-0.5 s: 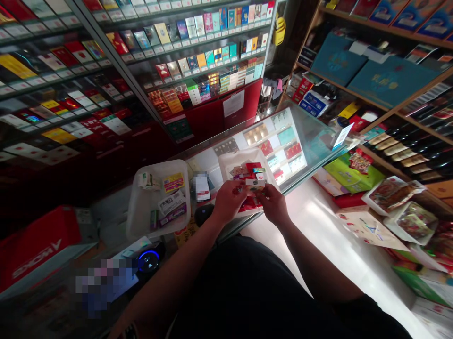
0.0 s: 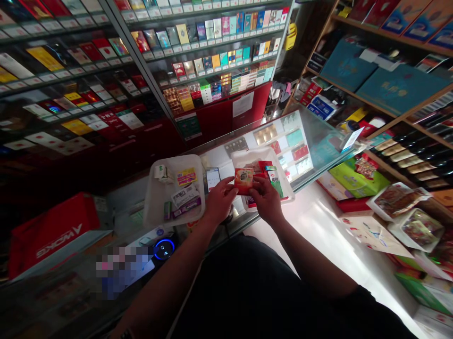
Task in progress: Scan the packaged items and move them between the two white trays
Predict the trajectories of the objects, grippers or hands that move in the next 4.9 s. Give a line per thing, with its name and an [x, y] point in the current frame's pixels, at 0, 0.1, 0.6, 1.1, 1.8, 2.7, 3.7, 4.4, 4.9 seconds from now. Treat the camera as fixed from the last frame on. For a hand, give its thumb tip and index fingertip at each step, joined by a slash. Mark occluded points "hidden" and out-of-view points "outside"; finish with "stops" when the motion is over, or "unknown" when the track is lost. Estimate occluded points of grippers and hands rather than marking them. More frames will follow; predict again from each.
small orange box: [243, 180] [239, 180] [224, 177] [221, 179] [218, 177] [216, 180] [186, 169] [182, 173] [182, 173]
left hand: [238, 189]/[236, 178] [234, 189]/[232, 178] [214, 187]/[218, 184] [213, 184]/[218, 189] [210, 189]/[214, 184] [204, 189]/[210, 186] [172, 175]/[179, 175] [186, 173]/[188, 171] [226, 175]/[229, 175]
right hand: [251, 190]/[252, 179] [246, 194]/[247, 180] [230, 190]/[229, 184] [227, 186]/[225, 187] [224, 186]/[221, 185] [225, 185]/[219, 190] [187, 170]/[189, 179] [194, 169]/[194, 170] unknown

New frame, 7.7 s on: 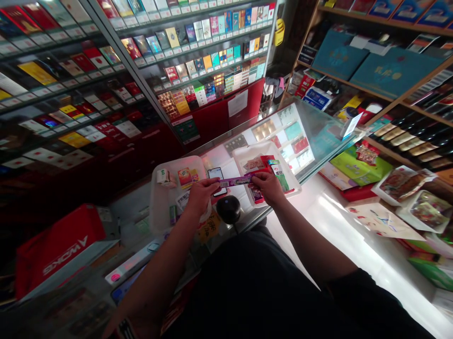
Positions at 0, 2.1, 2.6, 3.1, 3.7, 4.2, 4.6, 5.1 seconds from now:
purple candy stick pack: [234, 181] [195, 200] [201, 203] [201, 202] stops
left hand: [223, 183]/[220, 180] [192, 219]/[191, 221] [194, 210]/[195, 213] [213, 191]/[213, 193] [243, 177]/[243, 176] [248, 175]/[251, 173] [249, 173]/[251, 173] [246, 168]/[249, 169]
right hand: [250, 177]/[250, 178] [194, 181]/[195, 182] [190, 186]/[190, 184] [226, 176]/[224, 176] [261, 188]/[262, 186] [259, 194]/[264, 190] [261, 194]/[264, 192] [271, 189]/[269, 188]

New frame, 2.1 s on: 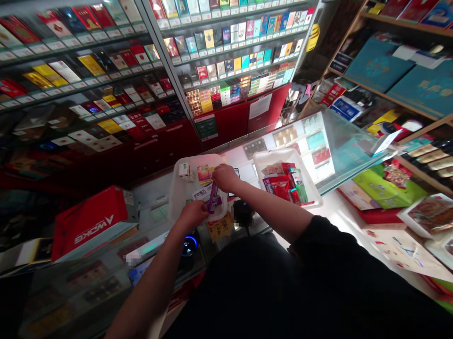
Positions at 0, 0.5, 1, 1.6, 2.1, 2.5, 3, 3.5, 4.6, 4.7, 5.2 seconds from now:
purple candy stick pack: hidden hidden hidden [272, 190] [271, 194] [272, 194] [276, 186] [269, 182] [244, 183] [241, 184] [230, 190]
left hand: [208, 215]/[207, 217] [212, 207]/[212, 210] [233, 191]/[231, 193] [264, 181]/[263, 180] [268, 180]/[270, 178] [268, 178]/[270, 178] [267, 173]/[269, 173] [255, 172]/[255, 173] [227, 180]/[228, 181] [223, 182]/[224, 182] [214, 190]/[216, 191]
right hand: [214, 178]/[215, 179] [211, 183]/[210, 181] [247, 178]/[245, 178] [281, 195]/[281, 193] [277, 200]/[283, 198] [279, 201]/[282, 199] [291, 198]/[287, 196] [289, 190]/[283, 188] [262, 184]/[260, 184] [259, 185]/[256, 186] [249, 188]/[245, 190]

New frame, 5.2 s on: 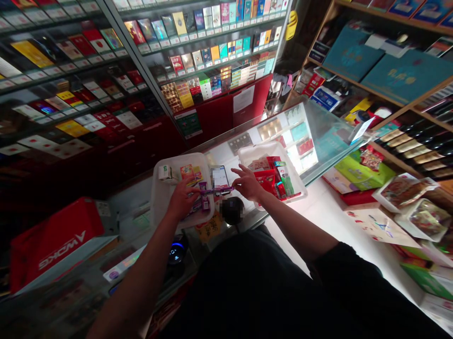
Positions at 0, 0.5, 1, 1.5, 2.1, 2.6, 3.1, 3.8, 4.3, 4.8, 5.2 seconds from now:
purple candy stick pack: [216, 190] [209, 190] [200, 196] stops
red snack pouch: [266, 182] [266, 182] [266, 182] [266, 182] [266, 182] [266, 182] [266, 185] [262, 171] [247, 169] [238, 173] [233, 179]
left hand: [199, 192]/[201, 193] [194, 199]/[195, 200] [195, 213]/[197, 215] [201, 213]/[202, 215] [209, 208]/[209, 213] [237, 192]/[237, 195] [268, 194]/[266, 197] [248, 186]/[246, 182] [236, 191]/[238, 191] [223, 190]/[225, 190] [219, 194]/[223, 192]
right hand: [235, 187]/[232, 188] [226, 179]/[223, 180] [204, 177]/[202, 177] [201, 181]/[199, 181] [219, 183]/[218, 181] [266, 172]/[262, 173] [270, 178]/[272, 177] [272, 165]/[270, 171] [255, 162]/[257, 166] [249, 167]/[249, 168] [250, 170]/[246, 171]

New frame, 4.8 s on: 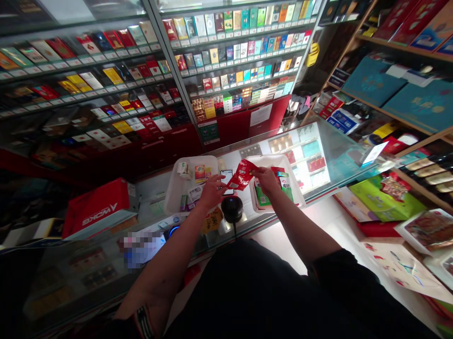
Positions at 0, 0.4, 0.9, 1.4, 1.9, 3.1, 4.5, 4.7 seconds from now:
red snack pouch: [241, 175] [238, 182] [237, 183] [235, 180] [213, 177] [197, 190] stops
left hand: [226, 188]/[229, 188] [223, 192]/[227, 190] [223, 192]/[226, 191] [218, 189]/[222, 189] [195, 190]/[199, 190] [198, 196]/[197, 195] [278, 192]/[277, 190] [278, 193]/[278, 192]
right hand: [251, 171]/[251, 172] [253, 175]/[250, 175] [253, 178]/[249, 178] [249, 175]/[246, 175] [226, 170]/[225, 170] [213, 180]/[217, 180] [282, 190]/[278, 188] [280, 189]/[278, 191]

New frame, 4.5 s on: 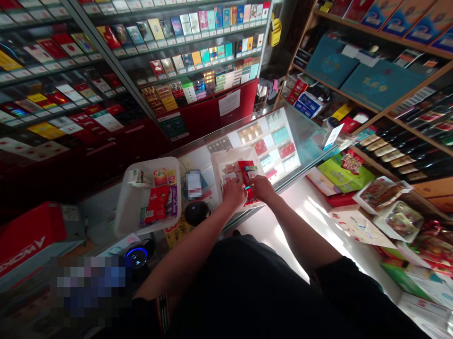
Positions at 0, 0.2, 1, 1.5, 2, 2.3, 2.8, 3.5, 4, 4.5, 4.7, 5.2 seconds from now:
red and teal candy stick: [248, 187] [248, 188] [235, 184] [208, 188] [198, 195] [200, 193] [184, 194] [162, 205] [163, 205] [166, 208] stops
left hand: [245, 190]/[245, 188] [245, 191]/[246, 189] [229, 191]/[230, 191] [197, 189]/[201, 188] [188, 197]/[193, 196] [188, 196]/[193, 195] [173, 200]/[177, 198] [158, 221]/[161, 220] [159, 217]/[163, 216] [184, 203]/[186, 202] [198, 199]/[200, 198] [232, 186]/[234, 185]
right hand: [250, 187]/[246, 185] [248, 186]/[246, 188] [242, 176]/[241, 177] [221, 183]/[218, 184] [213, 188]/[210, 189] [213, 188]/[209, 189] [196, 185]/[193, 187] [163, 198]/[164, 198] [160, 199]/[163, 199] [187, 189]/[189, 190] [206, 184]/[206, 185] [247, 173]/[245, 171]

